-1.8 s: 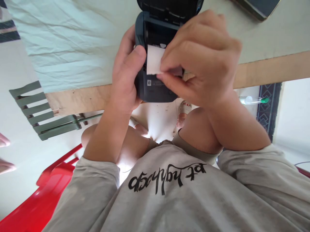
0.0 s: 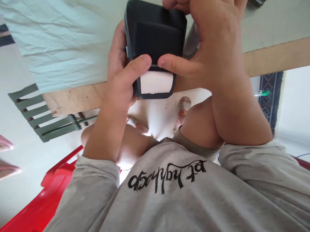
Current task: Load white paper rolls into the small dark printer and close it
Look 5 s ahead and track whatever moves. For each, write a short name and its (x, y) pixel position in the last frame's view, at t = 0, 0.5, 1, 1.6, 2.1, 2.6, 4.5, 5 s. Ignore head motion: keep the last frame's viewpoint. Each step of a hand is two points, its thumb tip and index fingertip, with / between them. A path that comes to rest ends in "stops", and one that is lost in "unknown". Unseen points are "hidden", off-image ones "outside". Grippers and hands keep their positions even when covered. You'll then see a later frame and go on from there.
white paper roll with wide black core: (156, 82) (156, 80) (156, 76) (152, 76) (155, 72) (157, 51) (262, 16) (262, 16)
white paper roll with narrow core: (192, 40) (192, 40) (192, 40) (192, 40) (192, 40) (192, 40) (197, 34) (226, 18)
left hand: (149, 64)/(145, 20) (105, 26)/(139, 21) (115, 27)/(145, 42) (119, 32)/(142, 38) (112, 22)/(147, 25) (136, 42)/(149, 23) (138, 38)/(157, 30) (136, 37)/(157, 28)
right hand: (160, 60)/(167, 12) (163, 60)/(165, 13) (172, 64)/(170, 19) (173, 61)/(164, 20) (185, 56)/(176, 12) (249, 2)/outside (186, 49)/(187, 20) (236, 14)/outside

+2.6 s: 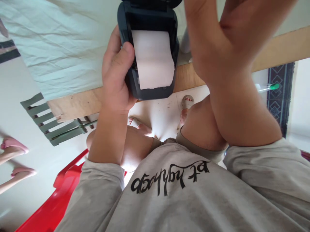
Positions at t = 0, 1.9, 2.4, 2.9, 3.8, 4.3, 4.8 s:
small dark label printer: (149, 53) (152, 53) (152, 54) (151, 57) (152, 55) (156, 52) (158, 51)
white paper roll with wide black core: (153, 52) (266, 3) stops
white paper roll with narrow core: (185, 43) (194, 29) (225, 9) (162, 19) (157, 59) (161, 62) (165, 79)
left hand: (129, 44)/(141, 23) (131, 40)/(150, 29) (129, 39)/(150, 28) (132, 41)/(153, 35) (154, 86)/(133, 11) (159, 99)/outside (160, 93)/outside

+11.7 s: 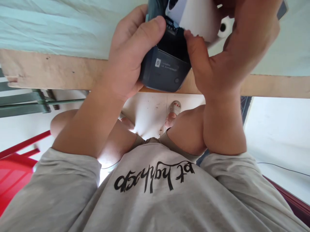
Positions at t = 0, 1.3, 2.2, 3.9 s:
small dark label printer: (167, 48) (174, 49) (175, 50) (172, 52)
white paper roll with wide black core: (194, 16) (178, 52) (170, 75) (178, 45)
left hand: (159, 15)/(169, 26) (170, 77)/(176, 15) (170, 49)/(175, 14) (153, 7)/(174, 26)
right hand: (189, 40)/outside (306, 36)/outside (191, 56)/(202, 4) unknown

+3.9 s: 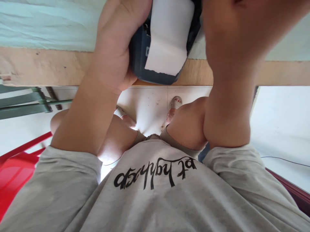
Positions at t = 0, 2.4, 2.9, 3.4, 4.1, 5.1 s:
small dark label printer: (164, 35) (167, 29) (166, 25) (160, 28) (162, 27) (169, 31)
white paper roll with wide black core: (170, 26) hidden hidden hidden (260, 11) (260, 11)
white paper roll with narrow core: hidden hidden hidden outside (170, 22) (171, 41)
left hand: outside/(163, 1) outside outside outside (159, 57)/outside (162, 60)/outside

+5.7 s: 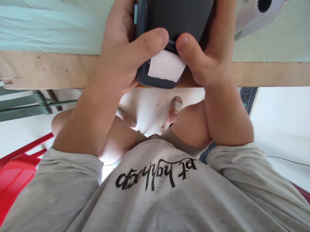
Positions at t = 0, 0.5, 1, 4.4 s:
small dark label printer: (170, 35) (169, 35) (169, 35) (163, 15)
white paper roll with wide black core: (257, 15) (257, 15) (257, 15) (246, 15)
white paper roll with narrow core: (166, 66) (166, 65) (167, 62) (204, 17)
left hand: (170, 44)/outside outside outside outside

